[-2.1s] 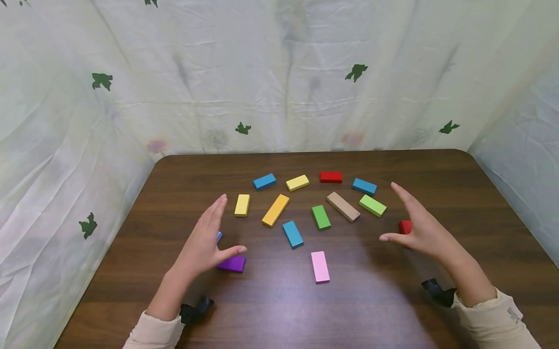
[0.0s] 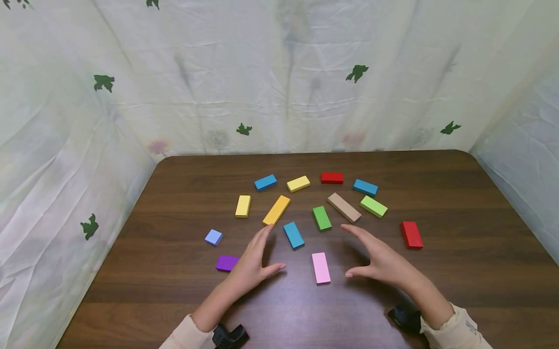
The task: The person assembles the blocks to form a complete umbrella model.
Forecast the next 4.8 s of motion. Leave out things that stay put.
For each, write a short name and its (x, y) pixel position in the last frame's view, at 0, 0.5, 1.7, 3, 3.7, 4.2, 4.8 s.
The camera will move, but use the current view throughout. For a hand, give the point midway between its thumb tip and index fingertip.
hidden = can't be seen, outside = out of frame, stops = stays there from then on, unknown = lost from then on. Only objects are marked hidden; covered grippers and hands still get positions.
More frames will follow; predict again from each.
blue rectangular block: (293, 236) (293, 236) (295, 234) (305, 238) (309, 241) stops
left hand: (271, 245) (278, 242) (282, 233) (294, 237) (297, 239) (298, 239) unknown
right hand: (335, 250) (326, 256) (316, 266) (313, 271) (310, 272) stops

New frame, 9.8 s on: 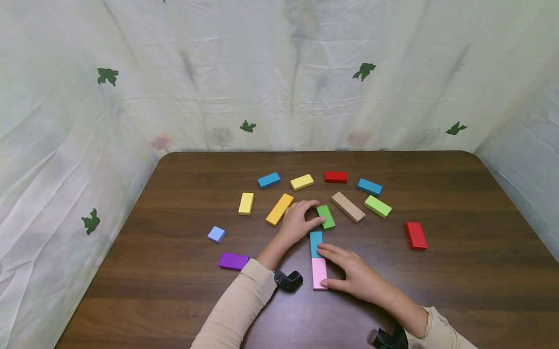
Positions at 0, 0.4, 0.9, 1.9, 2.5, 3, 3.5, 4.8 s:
green rectangular block: (326, 217) (325, 217) (322, 217) (315, 218) (315, 219) (315, 220) hidden (314, 220)

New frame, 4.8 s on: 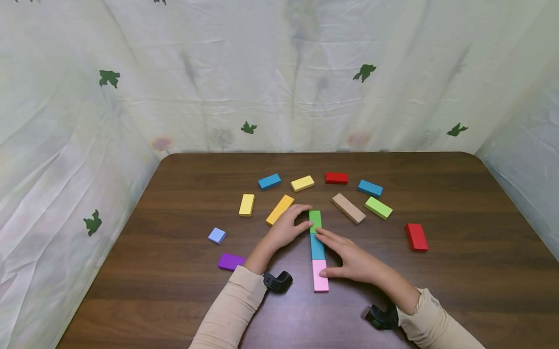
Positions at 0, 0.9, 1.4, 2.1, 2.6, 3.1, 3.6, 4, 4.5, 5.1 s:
long orange block: (279, 210) (279, 210) (281, 208) (282, 209) (284, 207) (290, 204) (294, 205) stops
left hand: (304, 214) (282, 200) (277, 205) (276, 208) (277, 205) (283, 202) (287, 202) stops

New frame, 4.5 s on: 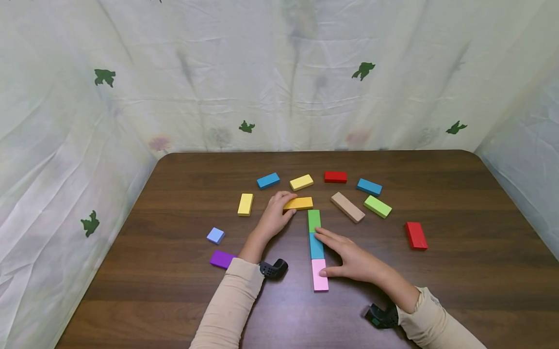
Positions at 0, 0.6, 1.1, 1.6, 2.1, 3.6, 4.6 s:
left hand: (288, 202) (289, 204) (289, 205) (288, 205) (292, 206) (300, 221) unknown

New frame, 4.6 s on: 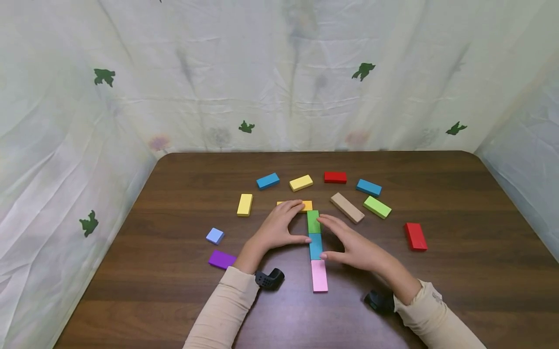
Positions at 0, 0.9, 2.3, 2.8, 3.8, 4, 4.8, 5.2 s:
long tan wooden block: (347, 207) (347, 207) (345, 206) (341, 203) (331, 204) stops
right hand: (310, 236) (331, 203) (338, 205) (335, 202) (324, 204) stops

